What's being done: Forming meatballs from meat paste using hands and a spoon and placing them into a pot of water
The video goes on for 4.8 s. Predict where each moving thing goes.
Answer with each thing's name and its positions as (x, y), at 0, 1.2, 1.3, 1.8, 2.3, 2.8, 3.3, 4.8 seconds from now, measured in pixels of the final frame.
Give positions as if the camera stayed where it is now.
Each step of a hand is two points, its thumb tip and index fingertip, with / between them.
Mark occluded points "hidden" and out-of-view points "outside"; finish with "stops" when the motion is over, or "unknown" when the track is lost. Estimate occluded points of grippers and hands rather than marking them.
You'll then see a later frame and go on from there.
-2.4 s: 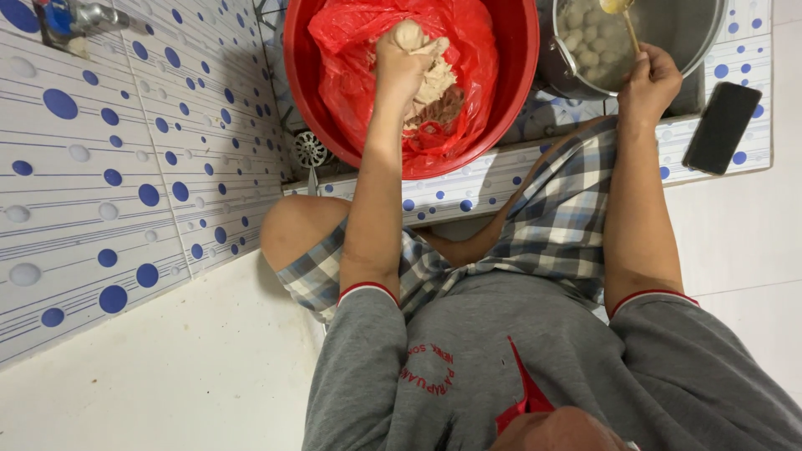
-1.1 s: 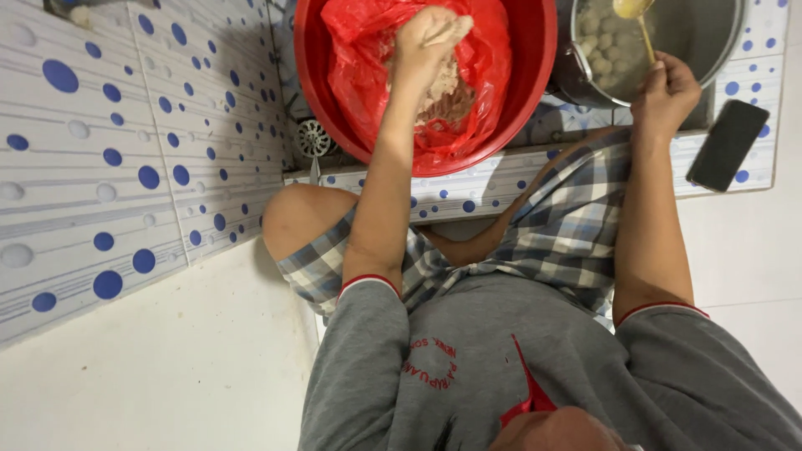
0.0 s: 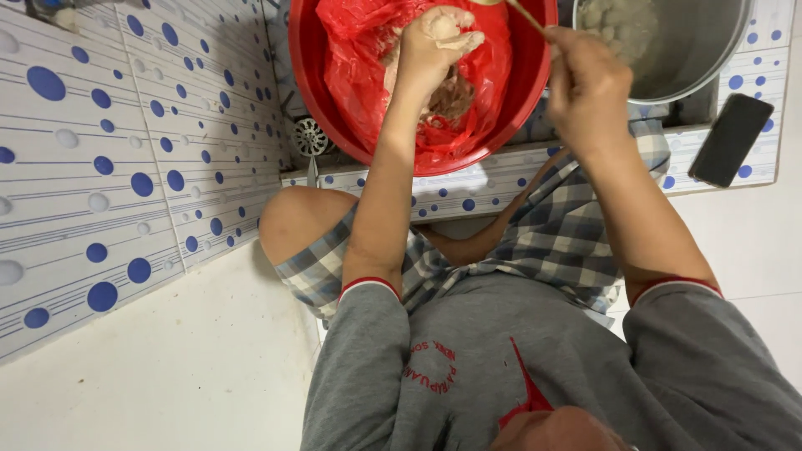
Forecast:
gold long-handled spoon: (514, 8) (491, 71) (512, 65) (629, 37) (624, 32) (634, 35) (652, 29) (668, 29)
pale meatball: (442, 25) (465, 56) (488, 48) (614, 25) hidden hidden hidden hidden
handful of meat paste: (454, 40) hidden hidden hidden hidden hidden hidden (398, 26)
left hand: (480, 37)/(465, 22) (459, 69)/(459, 62) (440, 70)/(448, 73) (433, 84)/(439, 80) (427, 70)/(428, 60) (421, 101)/(425, 90) (428, 117)/(429, 108) (413, 15)/(407, 9)
right hand: (562, 52)/(546, 28) (535, 88)/(521, 88) (556, 86)/(544, 86) (651, 46)/(644, 46) (645, 43)/(638, 41) (659, 65)/(652, 58) (671, 64)/(662, 57) (649, 77)/(650, 66)

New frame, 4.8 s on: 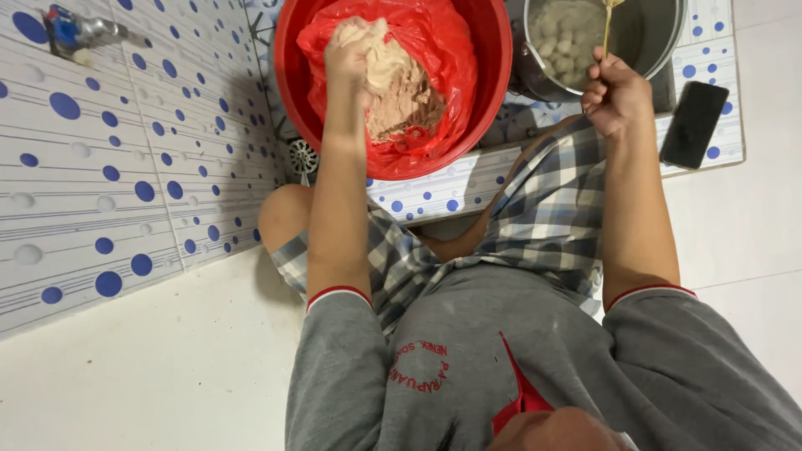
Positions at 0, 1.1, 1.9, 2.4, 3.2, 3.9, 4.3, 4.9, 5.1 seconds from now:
gold long-handled spoon: (608, 19) (629, 16) (632, 22) (632, 20) (631, 22) (631, 23) (631, 21) (507, 12) (461, 13)
pale meatball: hidden (370, 35) (373, 40) hidden hidden hidden (398, 38) (407, 43) (409, 42)
handful of meat paste: (363, 40) (390, 49) (393, 55) (393, 43) (399, 40) (404, 38) (412, 50) (418, 53) (423, 56)
left hand: (376, 29)/(369, 24) (400, 46)/(385, 25) (401, 55)/(390, 39) (409, 44)/(406, 28) (413, 44)/(413, 34) (411, 18)/(411, 44) (424, 54)/(415, 36) (440, 46)/(429, 30) (444, 53)/(432, 41)
right hand: (600, 64)/(598, 53) (616, 61)/(610, 53) (618, 64)/(613, 53) (614, 65)/(612, 54) (617, 65)/(612, 53) (618, 65)/(612, 56) (618, 66)/(611, 56) (541, 49)/(534, 40) (506, 49)/(489, 33)

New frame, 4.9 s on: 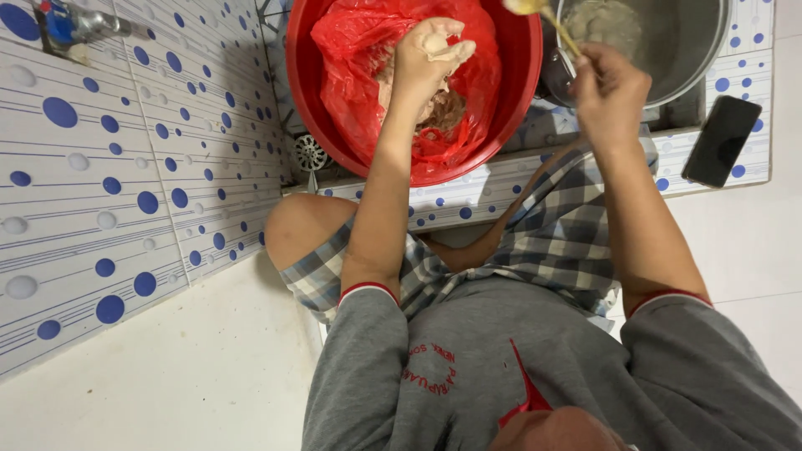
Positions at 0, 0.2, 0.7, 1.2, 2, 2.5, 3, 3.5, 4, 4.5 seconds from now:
gold long-handled spoon: (548, 16) (503, 18) (462, 44) (474, 74) (604, 45) (629, 18) (643, 34) (640, 39) (638, 36) (628, 31)
pale meatball: (435, 43) (437, 41) (432, 44) (449, 59) (585, 47) hidden hidden hidden hidden hidden
handful of meat paste: (446, 54) (451, 57) (448, 63) hidden hidden hidden hidden hidden (418, 69) (377, 36)
left hand: (470, 48)/(460, 30) (473, 55)/(461, 41) (468, 58)/(457, 46) (449, 74)/(446, 71) (418, 89)/(433, 86) (419, 101)/(425, 93) (422, 123)/(429, 124) (416, 127)/(415, 124) (426, 56)/(424, 44) (379, 26)/(372, 1)
right hand: (581, 59)/(574, 49) (549, 61)/(532, 43) (506, 80)/(499, 67) (515, 95)/(506, 95) (624, 70)/(617, 68) (649, 51)/(638, 42) (656, 76)/(646, 65) (654, 75)/(644, 68) (649, 75)/(639, 66) (629, 73)/(624, 69)

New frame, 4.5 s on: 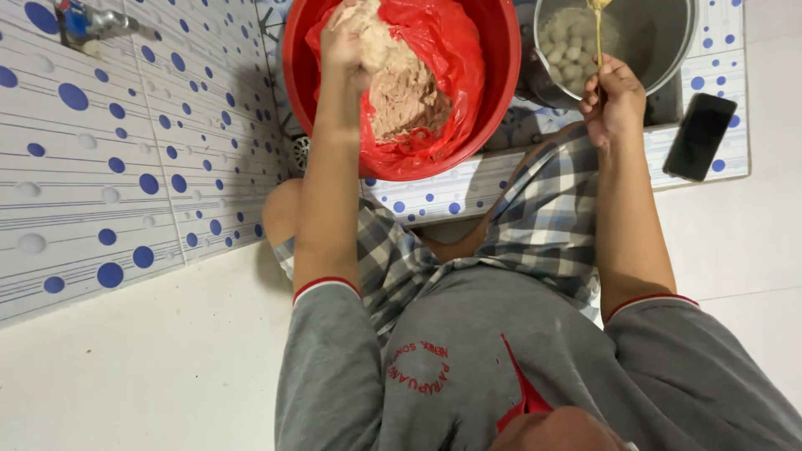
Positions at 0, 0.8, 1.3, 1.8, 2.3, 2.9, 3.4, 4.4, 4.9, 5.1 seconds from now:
gold long-handled spoon: (599, 23) (639, 31) (639, 29) (639, 29) (640, 32) (621, 15) (469, 4) (461, 48) (589, 46) (597, 33)
pale meatball: hidden hidden hidden (400, 30) (403, 29) (407, 27) (410, 37) (438, 29) (573, 45) hidden
handful of meat paste: (366, 31) (389, 33) (393, 29) (413, 46) (415, 36) (425, 52) (423, 53) hidden hidden hidden
left hand: (367, 21)/outside (405, 38)/(394, 18) (388, 0)/(411, 10) (431, 44)/(417, 26) (424, 44)/(425, 27) (436, 55)/(419, 19) (444, 52)/(430, 29) (405, 68)/(407, 81) (390, 107)/(391, 92) (394, 112)/(394, 105)
right hand: (603, 63)/(598, 59) (636, 75)/(632, 69) (635, 74)/(629, 68) (636, 76)/(630, 70) (636, 76)/(633, 70) (624, 57)/(619, 52) (512, 40)/(502, 32) (499, 67)/(490, 68) (608, 60)/(604, 60) (616, 54)/(614, 46)

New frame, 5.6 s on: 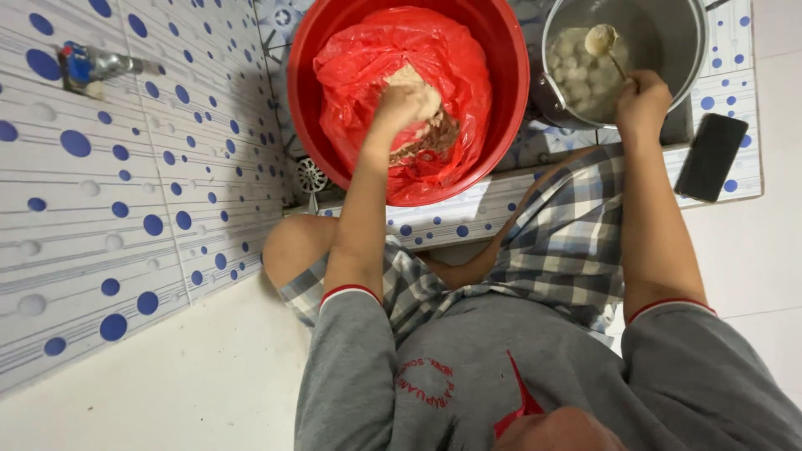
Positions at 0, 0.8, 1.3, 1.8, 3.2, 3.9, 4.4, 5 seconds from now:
gold long-handled spoon: (612, 55) (415, 118) (406, 146) (397, 177) (483, 105) (483, 104) (484, 104) (478, 49)
pale meatball: hidden hidden hidden (319, 60) hidden hidden (398, 64) (400, 69)
handful of meat paste: (417, 100) (345, 67) (339, 75) (346, 80) (401, 70) (405, 66) (416, 80) (417, 87)
left hand: (423, 98)/(430, 98) (347, 44)/(349, 33) (343, 62)/(332, 48) (354, 62)/(338, 56) (418, 74)/(413, 54) (425, 69)/(420, 58) (427, 82)/(416, 64) (431, 83)/(420, 69)
right hand: (632, 82)/(624, 75) (426, 139)/(434, 111) (397, 173)/(385, 165) (440, 196)/(420, 185) (508, 133)/(500, 128) (508, 132)/(499, 127) (508, 131)/(500, 127) (514, 85)/(503, 78)

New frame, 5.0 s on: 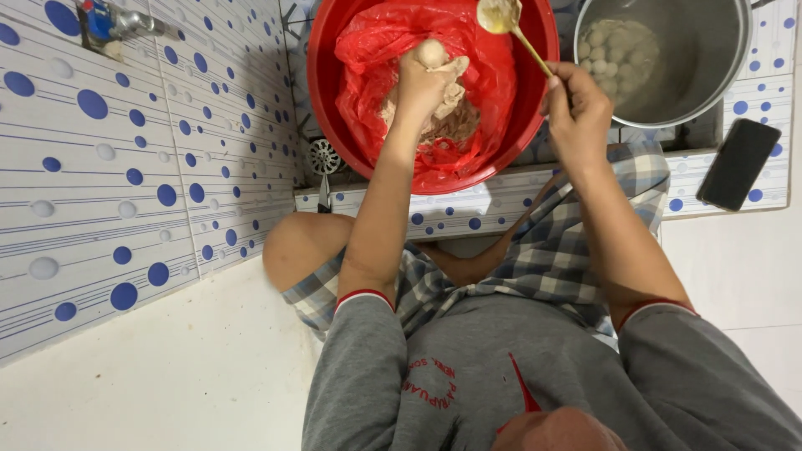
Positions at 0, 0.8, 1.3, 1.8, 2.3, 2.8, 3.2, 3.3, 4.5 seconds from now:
gold long-handled spoon: (519, 35) (474, 40) (468, 72) (538, 56) (627, 62) (637, 47) (647, 44) (656, 41) (655, 36)
pale meatball: (431, 53) (440, 57) (443, 65) (516, 31) hidden hidden hidden hidden hidden
handful of meat paste: (447, 73) (453, 73) hidden hidden hidden hidden (422, 73) (400, 54) (455, 61)
left hand: (462, 69)/(452, 54) (475, 69)/(461, 64) (459, 75)/(459, 73) (425, 95)/(435, 92) (408, 111)/(410, 101) (411, 109)/(413, 108) (435, 42)/(439, 62) (403, 23)/(399, 68) (480, 72)/(471, 50)
right hand: (554, 77)/(542, 68) (517, 78)/(511, 60) (502, 106)/(493, 97) (574, 87)/(566, 84) (644, 76)/(641, 76) (664, 67)/(653, 64) (658, 84)/(650, 77) (663, 83)/(660, 75) (662, 79)/(656, 69)

